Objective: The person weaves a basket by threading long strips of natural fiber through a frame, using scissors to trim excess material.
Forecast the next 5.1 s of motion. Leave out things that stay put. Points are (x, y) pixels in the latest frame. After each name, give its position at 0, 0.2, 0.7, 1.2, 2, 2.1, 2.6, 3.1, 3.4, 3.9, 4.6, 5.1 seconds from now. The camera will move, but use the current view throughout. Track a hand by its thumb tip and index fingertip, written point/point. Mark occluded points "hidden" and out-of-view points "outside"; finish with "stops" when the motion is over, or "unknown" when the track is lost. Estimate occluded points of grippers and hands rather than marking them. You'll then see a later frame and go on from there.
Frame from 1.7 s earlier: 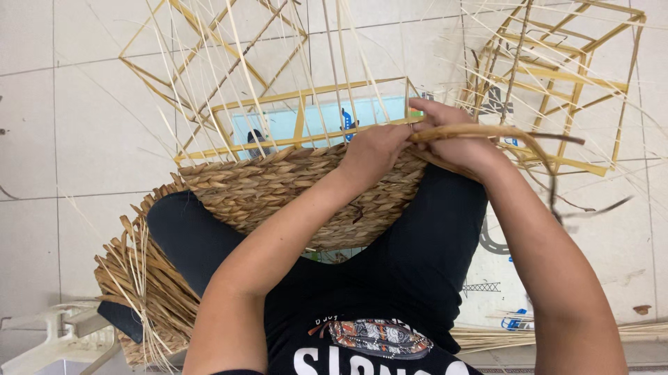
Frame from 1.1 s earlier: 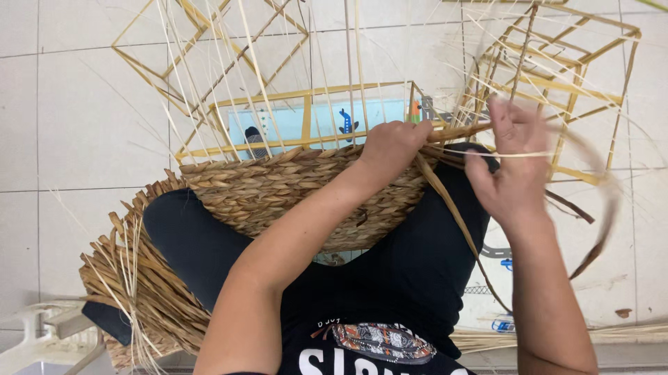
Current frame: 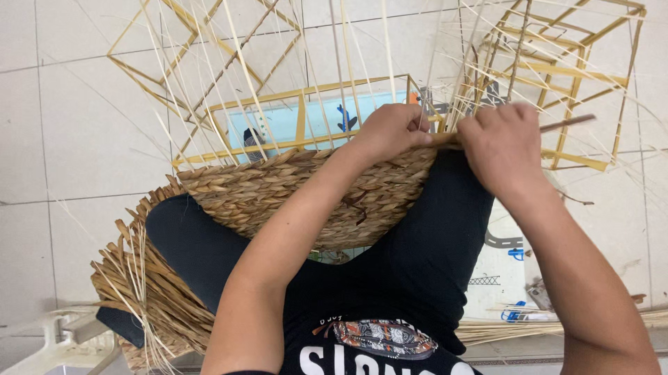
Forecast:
long brown fiber strip: (548, 126) (544, 142) (545, 75) (558, 74) (399, 269) (441, 226) (444, 179) (357, 182) (339, 211) (368, 189) hidden hidden
bunch of brown fiber strips: (444, 140) (442, 142) (455, 184) (461, 186) (464, 195) (458, 197) (469, 190) (469, 185) (465, 184) (465, 185) (476, 181) (474, 183)
right hand: (455, 143)/(463, 143) (459, 119)/(461, 123) (441, 161)/(448, 156) (442, 127)/(446, 132) (434, 132)/(434, 126) (436, 131)/(437, 126) (443, 132)/(441, 118) (444, 120)/(439, 116) (453, 111)/(452, 110) (462, 115)/(461, 103) (582, 78)/(544, 94) (592, 104)/(572, 120)

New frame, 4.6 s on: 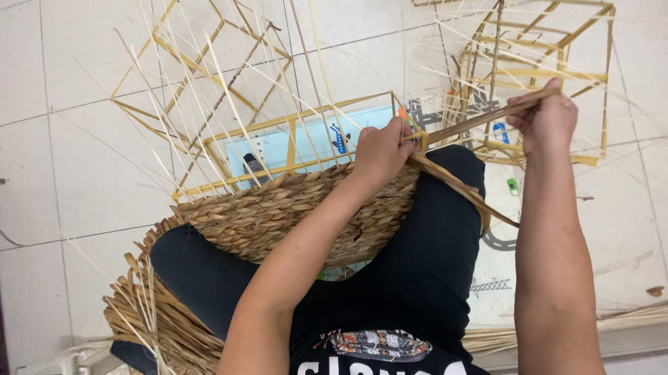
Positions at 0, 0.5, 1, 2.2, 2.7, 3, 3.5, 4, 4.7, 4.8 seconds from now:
long brown fiber strip: hidden hidden hidden (370, 286) (387, 283) (389, 273) (384, 269) (382, 267) (372, 260) (382, 264)
bunch of brown fiber strips: (464, 187) (463, 190) (500, 212) (475, 197) (486, 169) (492, 148) (485, 133) (461, 117) (437, 117) (437, 117)
left hand: (412, 145)/(406, 136) (421, 143)/(412, 144) (427, 148)/(407, 148) (406, 152)/(411, 138) (407, 150)/(413, 138) (408, 150)/(413, 141) (407, 150)/(412, 141) (405, 150)/(407, 139) (399, 129)/(394, 134) (394, 125)/(390, 126)
right hand: (558, 79)/(523, 97) (570, 102)/(554, 119) (455, 192)/(431, 197) (409, 173)/(415, 160) (427, 152)/(427, 147) (432, 146)/(430, 149) (429, 140)/(429, 141) (422, 131)/(433, 138) (422, 135)/(414, 138) (421, 137)/(411, 140)

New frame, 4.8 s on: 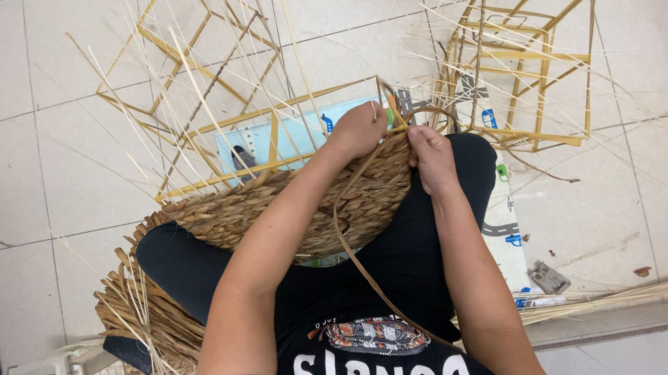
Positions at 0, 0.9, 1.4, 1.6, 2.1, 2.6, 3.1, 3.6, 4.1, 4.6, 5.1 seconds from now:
woven basket on yellow frame: (282, 201) (290, 202) (288, 201) (290, 204) (288, 206) (290, 202) (292, 202) (295, 201) (294, 205) (302, 222) (292, 197)
bunch of brown fiber strips: (428, 109) (389, 114) (385, 133) (377, 144) (375, 145) (378, 136) hidden hidden hidden hidden (352, 187)
left hand: (384, 118)/(381, 120) (354, 91)/(299, 51) (381, 122)/(388, 121) (364, 138)/(379, 139) (357, 154)/(355, 156) (367, 156)/(365, 132) (400, 136)/(407, 116) (391, 138)/(382, 135) (388, 143)/(384, 144) (384, 165)/(386, 157) (278, 258)/(285, 244)
right hand: (413, 130)/(403, 133) (406, 130)/(408, 124) (405, 133)/(400, 122) (403, 134)/(399, 124) (400, 132)/(399, 123) (400, 125)/(397, 116) (402, 118)/(399, 113) (401, 121)/(399, 115) (400, 121)/(401, 117) (402, 118)/(400, 115) (403, 120)/(400, 110)

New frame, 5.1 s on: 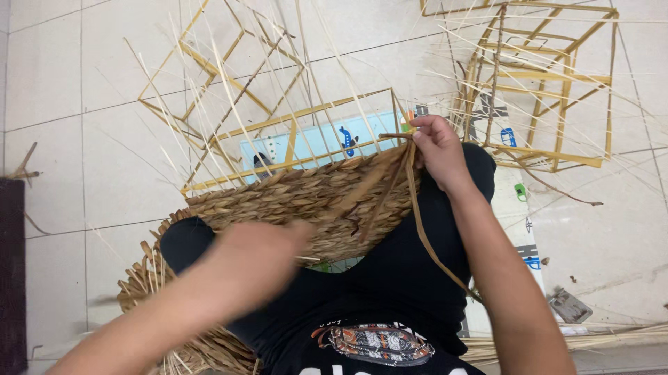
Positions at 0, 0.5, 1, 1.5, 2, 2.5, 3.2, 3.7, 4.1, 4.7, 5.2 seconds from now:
woven basket on yellow frame: (303, 196) (289, 200) stops
long brown fiber strip: (423, 234) (423, 234) (375, 253) (365, 267) (325, 212) (280, 217) (334, 165) (292, 181) (293, 168) (263, 174) (255, 184)
bunch of brown fiber strips: (360, 190) (355, 170) (381, 164) (353, 145) (370, 156) (378, 171) (361, 165) (355, 176) (350, 186) (343, 201) (343, 201)
left hand: (284, 246)/(292, 235) (338, 192)/(336, 163) (380, 157)/(385, 148) (404, 205)/(411, 185) (369, 160)/(364, 136) (373, 160)/(369, 158) (358, 154)/(355, 153) (356, 148)/(361, 137) (356, 157)/(372, 163) (349, 162)/(311, 120) (347, 158)/(344, 146)
right hand: (414, 133)/(412, 123) (403, 158)/(400, 142) (407, 157)/(408, 146) (395, 146)/(398, 139) (396, 150)/(390, 144) (391, 134)/(394, 136) (373, 151)/(377, 143) (383, 142)/(388, 137) (380, 145)/(383, 137) (372, 149)/(379, 141) (384, 157)/(380, 151)

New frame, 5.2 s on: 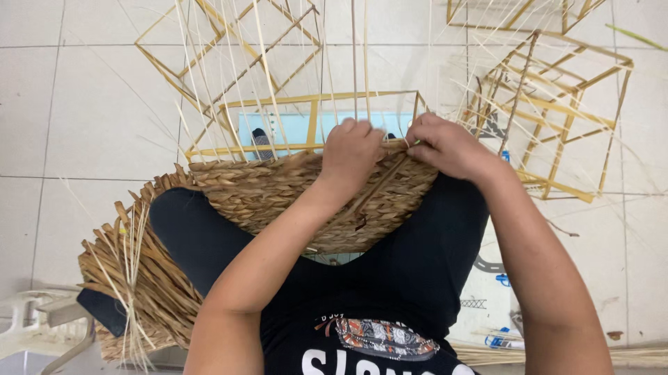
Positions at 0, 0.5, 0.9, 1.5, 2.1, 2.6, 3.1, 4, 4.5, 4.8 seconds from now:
long brown fiber strip: (308, 156) (299, 199) (228, 226) hidden hidden hidden hidden hidden hidden hidden
bunch of brown fiber strips: (376, 187) (398, 160) (391, 152) (358, 96) (299, 146) (291, 149) (368, 141) (348, 158) (362, 157) (368, 159)
left hand: (379, 147)/(381, 134) (386, 167)/(383, 150) (376, 150)/(378, 148) (385, 140)/(387, 129) (375, 153)/(375, 147) (364, 150)/(365, 140) (357, 150)/(357, 146) (371, 133)/(375, 143) (353, 156)/(354, 146) (365, 166)/(354, 155)
right hand: (413, 153)/(409, 146) (410, 129)/(415, 135) (410, 129)/(417, 132) (400, 147)/(403, 143) (397, 147)/(391, 142) (398, 133)/(396, 131) (381, 149)/(384, 144) (391, 152)/(392, 147) (381, 149)/(377, 144) (382, 138)/(378, 133)

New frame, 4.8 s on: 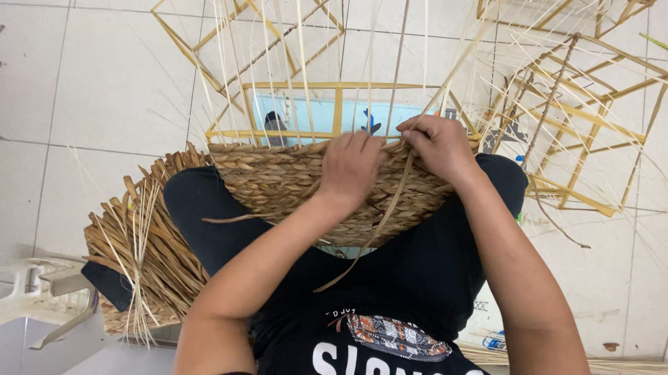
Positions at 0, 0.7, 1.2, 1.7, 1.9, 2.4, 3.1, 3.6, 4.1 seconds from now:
woven basket on yellow frame: (334, 180) (333, 180) (331, 184) (330, 182) (325, 185) (326, 197) (340, 181) stops
bunch of brown fiber strips: (388, 153) (383, 149) (330, 121) (383, 140) (375, 141) (382, 172) (396, 174) stops
left hand: (386, 160)/(376, 148) (371, 148)/(373, 145) (388, 141)/(386, 130) (400, 191)/(401, 153) (371, 159)/(369, 129) (336, 172)/(334, 165) (161, 248)/(147, 243) (178, 227)/(169, 235) (193, 214)/(194, 212)
right hand: (405, 133)/(402, 127) (391, 147)/(397, 137) (402, 152)/(407, 146) (397, 149)/(396, 145) (398, 149)/(394, 145) (397, 136)/(400, 136) (474, 151)/(465, 149) (465, 156)/(468, 142) (460, 162)/(463, 157)

